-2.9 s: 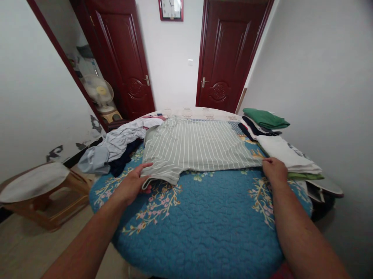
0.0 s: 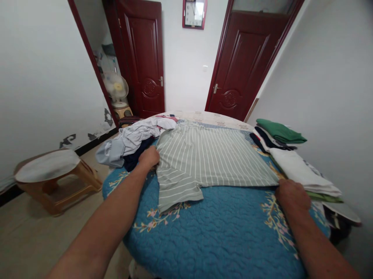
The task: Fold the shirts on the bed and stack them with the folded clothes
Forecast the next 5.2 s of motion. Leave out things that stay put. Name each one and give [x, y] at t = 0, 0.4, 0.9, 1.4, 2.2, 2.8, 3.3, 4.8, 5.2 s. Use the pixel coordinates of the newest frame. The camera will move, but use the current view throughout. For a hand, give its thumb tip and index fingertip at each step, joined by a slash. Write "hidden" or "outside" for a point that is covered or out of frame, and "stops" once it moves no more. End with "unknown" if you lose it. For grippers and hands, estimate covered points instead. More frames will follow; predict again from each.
left hand: [158, 152]/[156, 152] [154, 157]/[151, 156] [152, 143]/[150, 143] [152, 147]/[151, 143] [190, 161]/[190, 157] [194, 175]/[195, 162] [193, 177]/[195, 163] [187, 157]/[185, 152] [184, 157]/[181, 149]
right hand: [283, 186]/[278, 187] [285, 187]/[281, 187] [284, 189]/[278, 189] [281, 188]/[276, 185] [288, 181]/[285, 181] [285, 179]/[281, 177] [292, 188]/[287, 183] [248, 157]/[247, 151] [183, 156]/[182, 150]

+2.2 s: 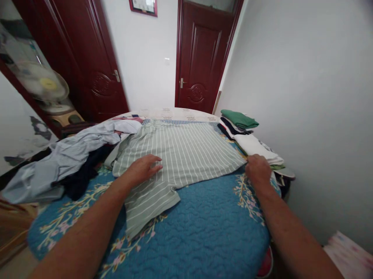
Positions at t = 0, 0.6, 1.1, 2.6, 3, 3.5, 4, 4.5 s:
left hand: [161, 166]/[162, 162] [168, 181]/[168, 166] [167, 183]/[168, 166] [157, 163]/[154, 157] [154, 163]/[150, 154] stops
right hand: [251, 162]/[249, 163] [248, 161]/[246, 160] [254, 167]/[250, 164] [218, 148]/[216, 143] [153, 162]/[151, 155] [180, 148]/[181, 142] [209, 137]/[212, 135] [207, 144]/[205, 143]

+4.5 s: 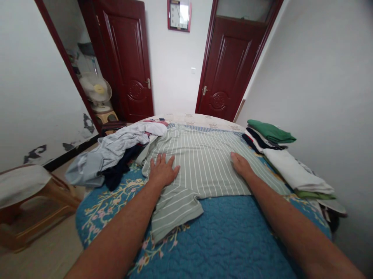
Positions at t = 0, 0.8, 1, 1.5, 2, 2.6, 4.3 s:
light green striped T-shirt: [205, 163] [205, 163] [205, 163] [205, 163] [205, 163] [205, 163] [212, 168]
right hand: [233, 155]/[229, 153] [248, 177]/[253, 170] [264, 181]/[268, 175] [263, 183]/[265, 175] unknown

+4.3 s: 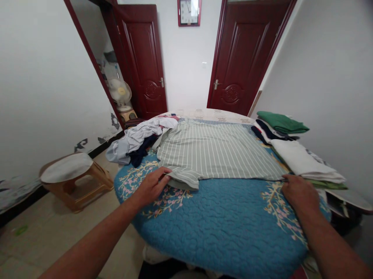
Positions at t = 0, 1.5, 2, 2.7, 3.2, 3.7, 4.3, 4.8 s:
light green striped T-shirt: [211, 151] [218, 143] [212, 139] [211, 138] [210, 137] stops
left hand: [167, 178]/[173, 175] [175, 138]/[171, 144] [183, 121]/[179, 125] [166, 139]/[166, 142] [164, 143]/[164, 138] [162, 142]/[160, 140] [187, 137]/[188, 131] [186, 131]/[181, 132]
right hand: [286, 183]/[283, 177] [289, 159]/[287, 159] [264, 138]/[264, 138] [261, 145]/[263, 144] [262, 147]/[265, 144] [264, 144]/[263, 140] [261, 146]/[262, 143] [261, 144]/[261, 141]

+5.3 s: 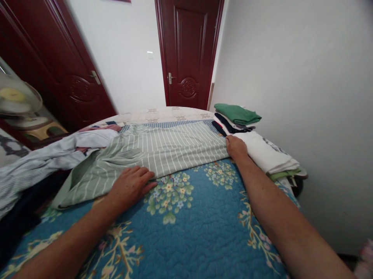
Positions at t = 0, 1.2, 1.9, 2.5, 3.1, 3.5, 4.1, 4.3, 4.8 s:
light green striped T-shirt: [160, 151] [162, 155] [162, 155] [162, 155] [165, 155] [166, 157] [163, 179] [159, 183] [161, 172]
left hand: [152, 180]/[151, 177] [144, 158]/[146, 158] [142, 156]/[143, 153] [109, 194]/[120, 186] [97, 197]/[106, 192] [87, 206]/[99, 202] [57, 258]/[85, 236] [68, 254]/[94, 230] [158, 200]/[159, 183]
right hand: [227, 140]/[227, 140] [220, 142]/[219, 143] [221, 141]/[220, 136] [232, 161]/[226, 158] [231, 158]/[227, 154] [235, 160]/[232, 158] [257, 188]/[251, 184] [256, 188]/[251, 186] [210, 180]/[213, 168]

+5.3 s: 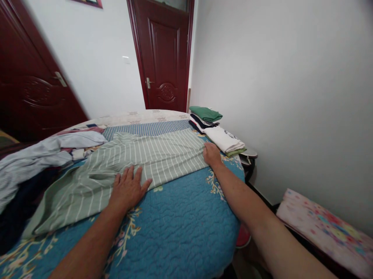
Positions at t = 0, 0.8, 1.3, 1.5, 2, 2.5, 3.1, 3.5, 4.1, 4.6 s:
left hand: [148, 180]/[141, 168] [57, 201]/[61, 192] [38, 208]/[34, 211] [62, 200]/[40, 204] [61, 194]/[29, 203] [68, 196]/[54, 184] [129, 198]/[131, 185] [111, 192]/[113, 190] [87, 170]/[95, 160] [101, 171]/[102, 161]
right hand: [206, 149]/[204, 145] [223, 163]/[222, 162] [222, 163]/[223, 163] [222, 162]/[222, 162] [227, 159]/[226, 158] [230, 159]/[226, 158] [212, 160]/[209, 152] [189, 159]/[190, 153] [197, 156]/[199, 152] [166, 158]/[161, 154]

